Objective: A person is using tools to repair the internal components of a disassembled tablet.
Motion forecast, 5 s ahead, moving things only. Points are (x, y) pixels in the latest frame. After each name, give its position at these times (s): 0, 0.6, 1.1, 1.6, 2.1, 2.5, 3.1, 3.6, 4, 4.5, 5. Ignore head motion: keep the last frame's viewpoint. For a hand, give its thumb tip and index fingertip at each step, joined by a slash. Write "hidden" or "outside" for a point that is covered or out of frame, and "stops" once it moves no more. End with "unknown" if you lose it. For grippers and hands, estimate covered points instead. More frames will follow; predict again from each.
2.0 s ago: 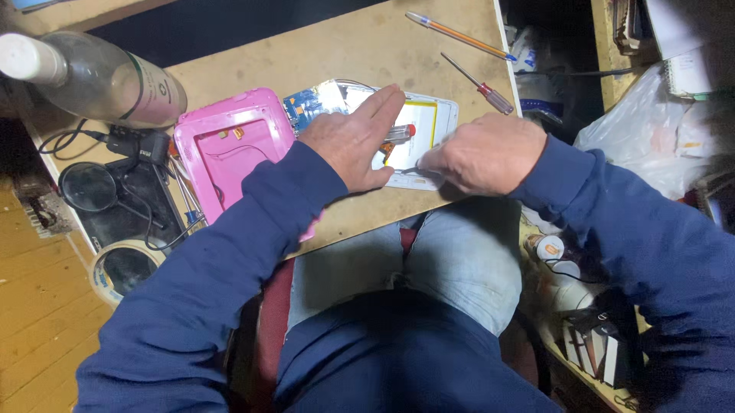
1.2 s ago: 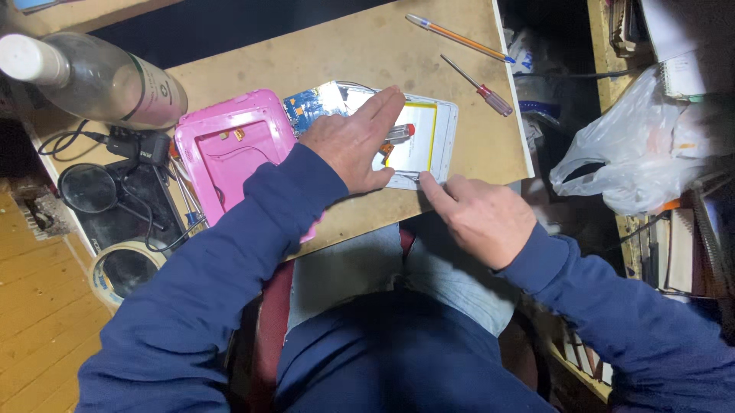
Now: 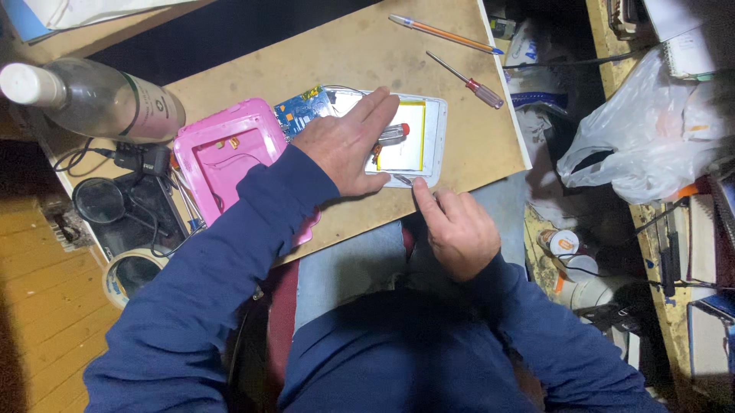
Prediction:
metal tweezers: (407, 181) (446, 183) (446, 182) (446, 182) (444, 183) (444, 182) (445, 179) (462, 169) (462, 182) (455, 187) (374, 242)
clear screwdriver with red cap: (392, 134) (397, 137) (396, 136) (395, 135) (396, 138) (383, 142) (330, 122) (329, 124) (257, 156) (252, 168) (326, 204)
left hand: (381, 176)/(396, 104) (383, 171)/(405, 91) (383, 172)/(405, 91) (382, 171)/(404, 90) (385, 172)/(407, 87) (367, 179)/(394, 90) (317, 142)/(334, 83) (318, 139)/(328, 106) (261, 174)/(254, 182) (265, 184)/(244, 204) (337, 222)/(337, 224)
right hand: (435, 205)/(415, 183) (465, 204)/(457, 187) (466, 199)/(455, 187) (467, 200)/(455, 186) (461, 196)/(448, 185) (461, 194)/(450, 184) (466, 193)/(456, 183) (482, 189)/(473, 169) (482, 196)/(473, 181) (475, 202)/(465, 185) (354, 250)/(352, 242)

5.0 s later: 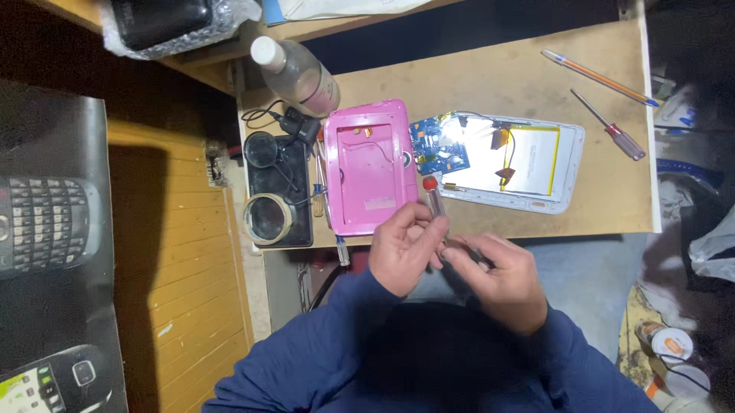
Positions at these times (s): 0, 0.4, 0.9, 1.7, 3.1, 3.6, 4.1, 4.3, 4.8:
metal tweezers: (469, 252) (499, 248) (533, 246) (571, 249) (597, 242) (598, 240) (596, 242) (603, 241) (614, 225)
clear screwdriver with red cap: (435, 204) (472, 199) (517, 193) (564, 189) (585, 186) (585, 184) (577, 188) (583, 189) (609, 168)
blue circuit board: (440, 145) (440, 145) (448, 147) (520, 149) (499, 164) (500, 131) (524, 100) (524, 100) (512, 93)
left hand: (442, 222)/(439, 225) (417, 203)/(406, 165) (425, 178)/(440, 102) (491, 173)/(529, 97) (497, 205)/(517, 128) (498, 169)/(528, 91) (518, 126)/(552, 58) (521, 131)/(552, 62) (493, 129)/(506, 100)
right hand: (448, 254)/(448, 245) (477, 243)/(478, 239) (511, 239)/(509, 240) (547, 242)/(547, 237) (576, 232)/(578, 233) (578, 232)/(579, 232) (574, 236)/(576, 235) (581, 235)/(583, 234) (602, 213)/(614, 213)

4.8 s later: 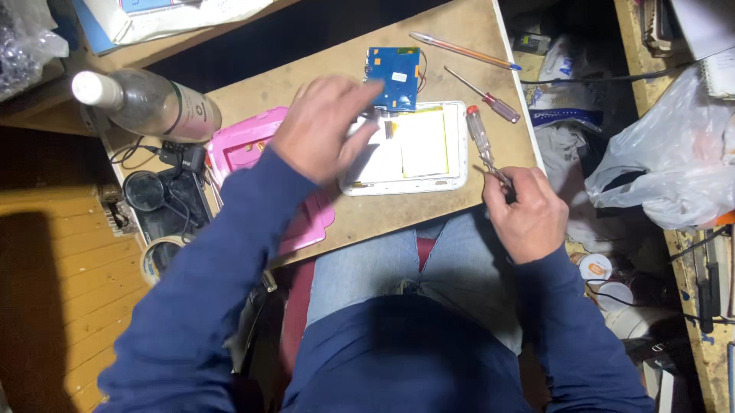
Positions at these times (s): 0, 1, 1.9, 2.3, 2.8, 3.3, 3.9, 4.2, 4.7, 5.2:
metal tweezers: (506, 187) (404, 191) (423, 207) (432, 206) (438, 199) (424, 152) (410, 151) (411, 150) (473, 166) (473, 176)
clear screwdriver with red cap: (481, 139) (466, 130) stops
left hand: (373, 122)/(378, 90) (365, 206)/(364, 196) (376, 195)/(377, 186) stops
right hand: (495, 178)/(504, 176) (412, 196)/(411, 189) (412, 207)/(410, 196) (422, 205)/(420, 196) (430, 197)/(429, 189) (421, 181)/(419, 139) (418, 182)/(410, 117) (419, 179)/(408, 113) (493, 173)/(489, 164) (494, 183)/(493, 180)

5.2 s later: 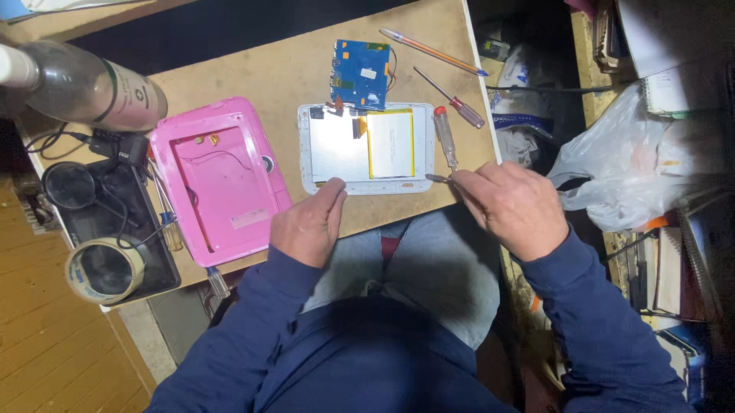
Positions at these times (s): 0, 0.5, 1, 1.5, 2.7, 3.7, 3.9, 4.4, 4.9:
metal tweezers: (441, 179) (440, 180) (431, 187) (415, 187) (413, 185) (407, 187) (405, 191) (388, 188) (370, 189)
right hand: (462, 187)/(460, 184) (460, 186)/(454, 185) (446, 192)/(440, 186) (431, 199)/(430, 191) (435, 198)/(435, 193) (425, 202)/(429, 201) (422, 205)/(421, 200) (412, 199)/(405, 192) (394, 198)/(387, 190)

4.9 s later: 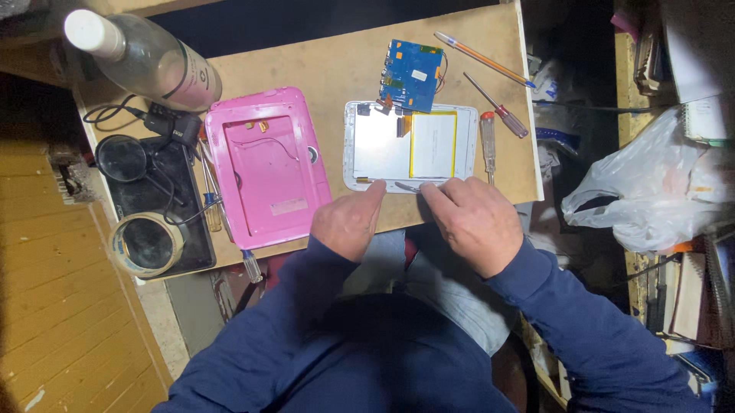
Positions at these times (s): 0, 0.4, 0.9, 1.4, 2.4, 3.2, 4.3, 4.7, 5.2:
metal tweezers: (410, 188) (401, 184) (400, 186) (483, 179) (480, 187) (409, 189) (391, 183) stops
right hand: (433, 200)/(427, 191) (425, 195)/(417, 186) (425, 198)/(418, 189) (483, 185)/(476, 175) (485, 185)/(470, 181) (420, 198)/(418, 189) (413, 193)/(403, 187) (410, 199)/(401, 185) (412, 203)/(401, 186)

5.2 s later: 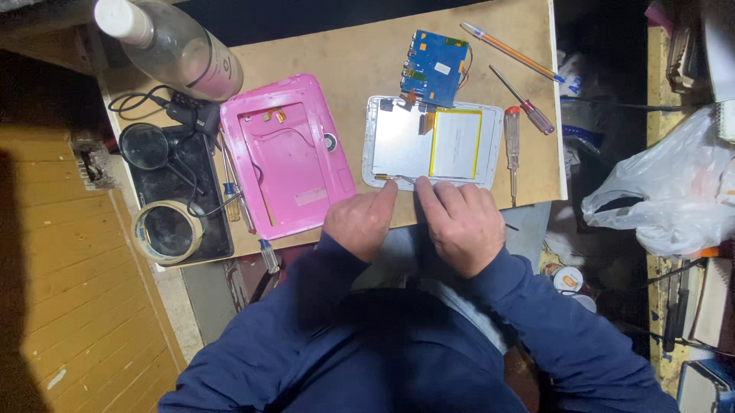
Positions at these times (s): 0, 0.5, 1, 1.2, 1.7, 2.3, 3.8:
metal tweezers: (408, 180) (408, 182) (408, 181) (409, 183) (419, 188) (421, 192) (415, 195)
left hand: (388, 193)/(393, 185) (388, 195)/(393, 186) (395, 193)/(393, 192) (396, 189)/(396, 188) (394, 189)/(397, 184) (395, 187)/(399, 184) (373, 176)/(375, 155)
right hand: (431, 200)/(420, 182) (429, 199)/(419, 183) (426, 196)/(420, 180) (425, 198)/(420, 184) (434, 189)/(438, 202) (439, 198)/(439, 212) (429, 211)/(438, 213)

